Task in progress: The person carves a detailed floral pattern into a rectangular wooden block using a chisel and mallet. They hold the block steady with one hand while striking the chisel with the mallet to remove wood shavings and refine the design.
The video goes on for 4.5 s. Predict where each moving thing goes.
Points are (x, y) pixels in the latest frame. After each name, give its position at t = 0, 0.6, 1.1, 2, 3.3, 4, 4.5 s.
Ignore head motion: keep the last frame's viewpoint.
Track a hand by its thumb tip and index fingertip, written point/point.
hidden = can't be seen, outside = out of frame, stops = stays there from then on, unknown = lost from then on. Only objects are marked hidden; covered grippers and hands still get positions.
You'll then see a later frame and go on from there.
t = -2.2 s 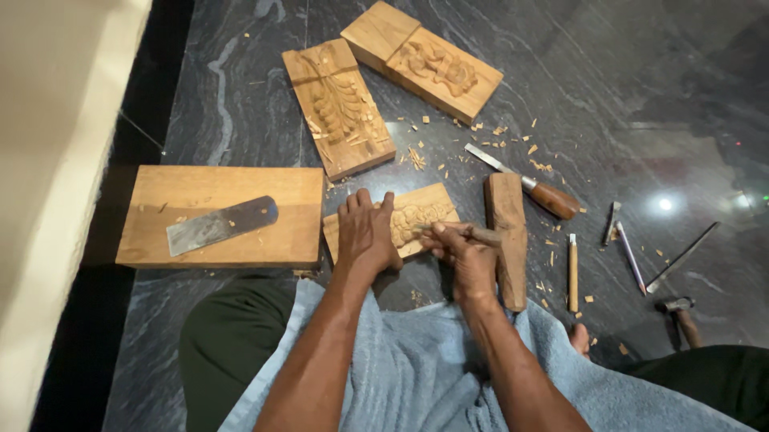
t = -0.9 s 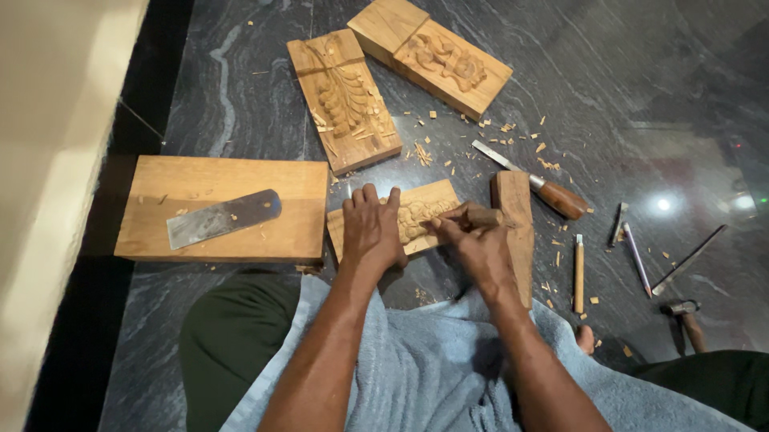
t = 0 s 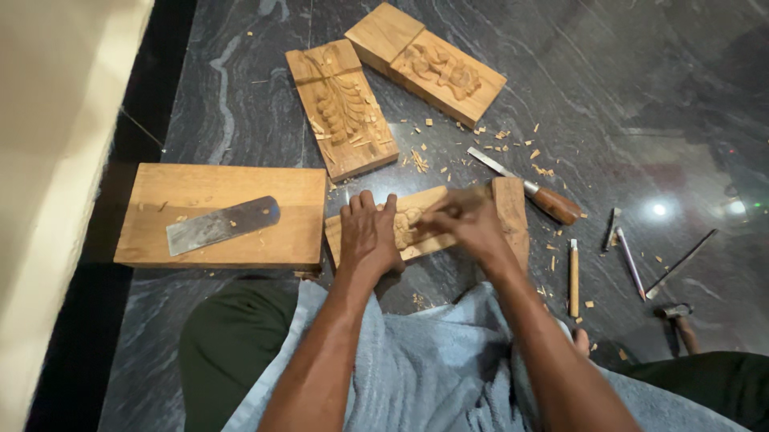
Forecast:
carving chisel with dark brown wooden handle: (457, 205) (459, 208) (450, 202) (410, 185) (463, 213) (460, 208) (463, 217)
right hand: (431, 210)/(433, 210) (436, 215)/(437, 224) (425, 213)/(432, 217) (408, 212)/(412, 210) (437, 220)/(440, 219) (434, 217)/(436, 219) (438, 224)/(441, 233)

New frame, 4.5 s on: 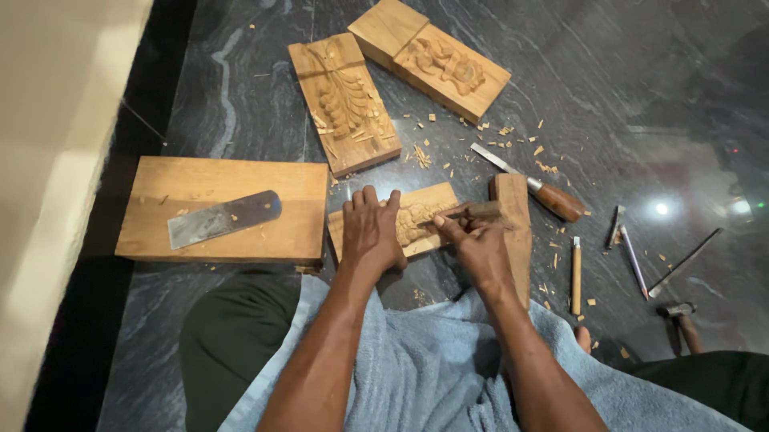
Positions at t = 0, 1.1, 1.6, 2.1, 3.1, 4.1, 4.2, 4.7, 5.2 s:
carving chisel with dark brown wooden handle: (466, 214) (481, 229) (475, 229) (488, 248) (466, 220) (465, 224) (464, 225) (460, 235) (463, 241)
left hand: (399, 264)/(396, 192) (401, 265)/(397, 193) (401, 265)/(396, 194) (395, 267)/(399, 197) (387, 268)/(397, 203) (388, 269)/(395, 200) (388, 270)/(394, 201) (387, 254)/(396, 200) (386, 273)/(394, 202)
right hand: (440, 220)/(443, 229) (457, 222)/(457, 223) (452, 224)/(451, 222) (471, 245)/(465, 242) (436, 231)/(443, 224) (434, 232)/(442, 228) (432, 232)/(442, 228) (430, 242)/(432, 239) (435, 244)/(438, 238)

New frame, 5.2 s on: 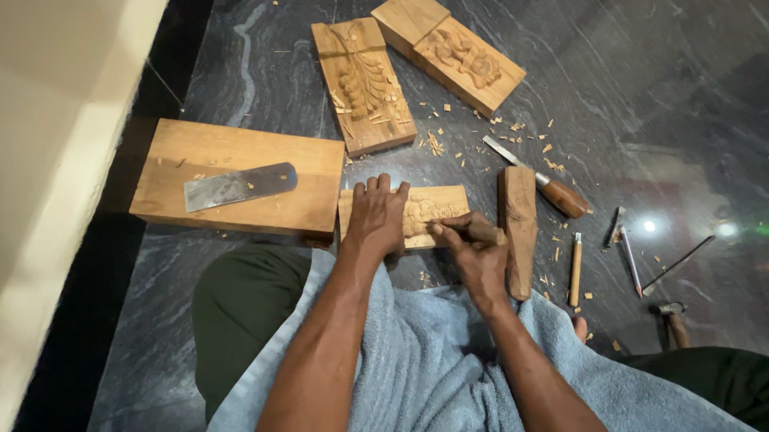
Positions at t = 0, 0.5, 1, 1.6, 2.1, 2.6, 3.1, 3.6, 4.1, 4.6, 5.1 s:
carving chisel with dark brown wooden handle: (466, 228) (459, 229) (445, 225) (456, 232) (448, 233) (483, 216) (460, 234) (477, 238) (443, 265) (476, 218) (476, 216)
left hand: (388, 256)/(401, 187) (394, 244)/(404, 186) (397, 215)/(405, 184) (395, 238)/(404, 183) (391, 223)/(404, 182) (395, 242)/(407, 188) (395, 238)/(406, 184) (392, 249)/(403, 187) stops
right hand: (440, 229)/(442, 224) (435, 228)/(437, 222) (426, 237)/(427, 228) (435, 230)/(436, 231) (433, 227)/(432, 226) (455, 230)/(455, 226) (434, 236)/(433, 224) (449, 245)/(451, 237) (436, 253)/(437, 249) (450, 222)/(452, 224) (449, 218)/(452, 221)

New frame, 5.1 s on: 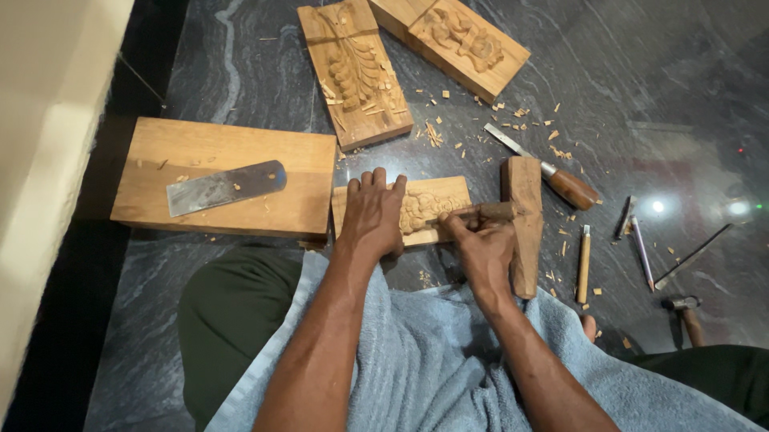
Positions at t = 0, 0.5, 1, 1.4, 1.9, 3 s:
left hand: (390, 245)/(400, 180) (390, 241)/(399, 181) (389, 237)/(398, 181) (388, 233)/(398, 180) (392, 215)/(398, 182) (393, 246)/(399, 181)

